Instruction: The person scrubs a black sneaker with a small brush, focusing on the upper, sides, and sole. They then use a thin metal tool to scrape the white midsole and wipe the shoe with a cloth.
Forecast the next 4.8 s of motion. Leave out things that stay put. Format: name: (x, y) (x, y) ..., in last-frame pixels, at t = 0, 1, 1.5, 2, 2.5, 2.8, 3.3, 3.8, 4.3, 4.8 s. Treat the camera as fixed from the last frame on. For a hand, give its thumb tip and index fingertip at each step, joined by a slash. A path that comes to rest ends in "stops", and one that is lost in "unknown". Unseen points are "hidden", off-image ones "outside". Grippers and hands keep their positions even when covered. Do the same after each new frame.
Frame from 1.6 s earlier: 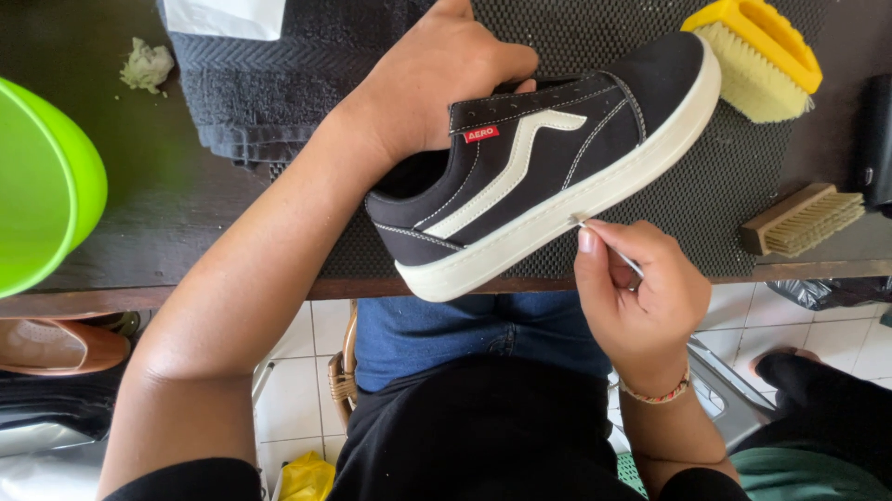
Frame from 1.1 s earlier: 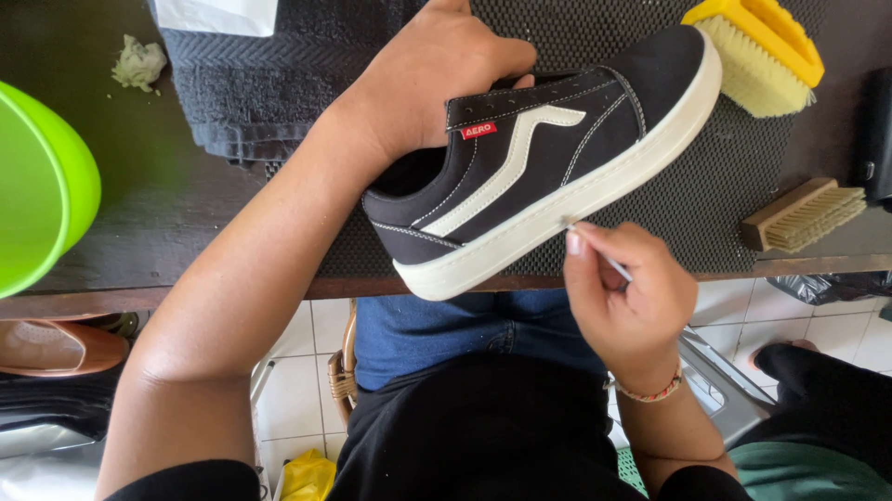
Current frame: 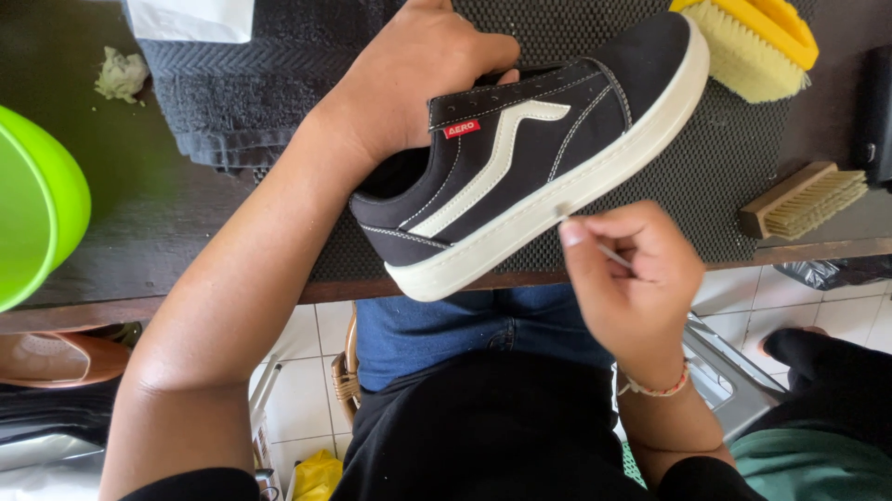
thin metal nail: (599, 245) (577, 232) (569, 218) (558, 214) (565, 211) (569, 200) (560, 206) (568, 201) (567, 207) (574, 226)
right hand: (563, 232)/(577, 244) (592, 231)/(575, 220) (586, 216)/(593, 223) (594, 194)/(574, 207) (595, 182)/(581, 200) (591, 178)/(583, 194) (586, 183)/(579, 203) (595, 175)/(580, 202) (595, 190)/(576, 214) (580, 238)/(568, 223)

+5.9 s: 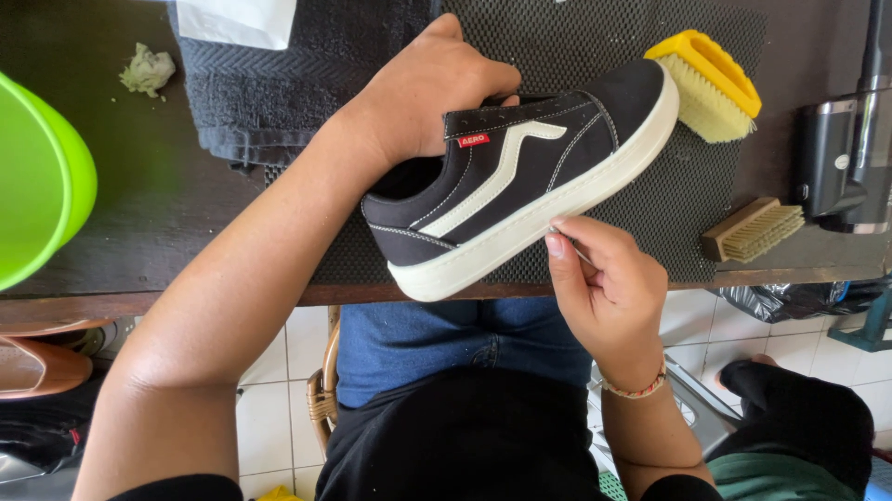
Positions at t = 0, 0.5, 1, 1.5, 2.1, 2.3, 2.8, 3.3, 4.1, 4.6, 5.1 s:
thin metal nail: (574, 248) (570, 252) (552, 246) (561, 233) (562, 254) (562, 261) (563, 280) (524, 282) (573, 259) (662, 165) (662, 162)
small wooden brush: (751, 230) (751, 230) (751, 230) (751, 230) (751, 230) (751, 230) (751, 230) (751, 230) (751, 230) (751, 230) (776, 228)
left hand: (519, 104)/(474, 113) (519, 103)/(476, 113) (518, 102)/(476, 110) (519, 102)/(475, 111) (518, 103)/(474, 111) (519, 102)/(475, 111) (520, 102)/(473, 112) (519, 102)/(472, 112) (517, 102)/(474, 112) (526, 99)/(492, 109) (524, 98)/(488, 108)
right hand: (559, 243)/(565, 225) (555, 245)/(563, 228) (549, 248)/(552, 232) (558, 245)/(556, 229) (560, 238)/(556, 226) (553, 247)/(540, 229) (566, 277)/(580, 224) (546, 282)/(539, 224) (597, 271)/(583, 212) (694, 169)/(688, 152) (760, 227)/(814, 207)

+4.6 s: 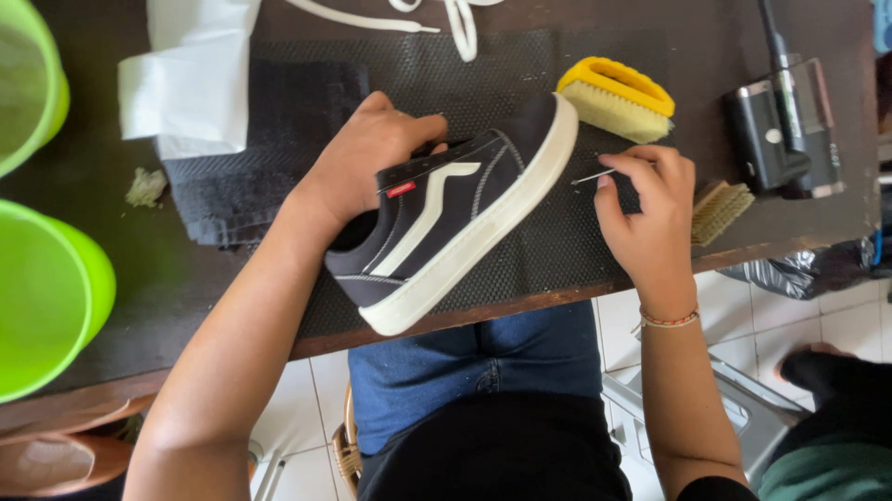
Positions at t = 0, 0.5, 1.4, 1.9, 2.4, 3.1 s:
small wooden brush: (716, 213) (713, 210) (561, 274) (576, 268) (506, 277) (476, 308)
right hand: (616, 175)/(605, 161) (698, 213)/(745, 185) (540, 302)/(530, 238) (543, 297)/(553, 255) (492, 281)/(492, 240) (476, 313)/(475, 272)

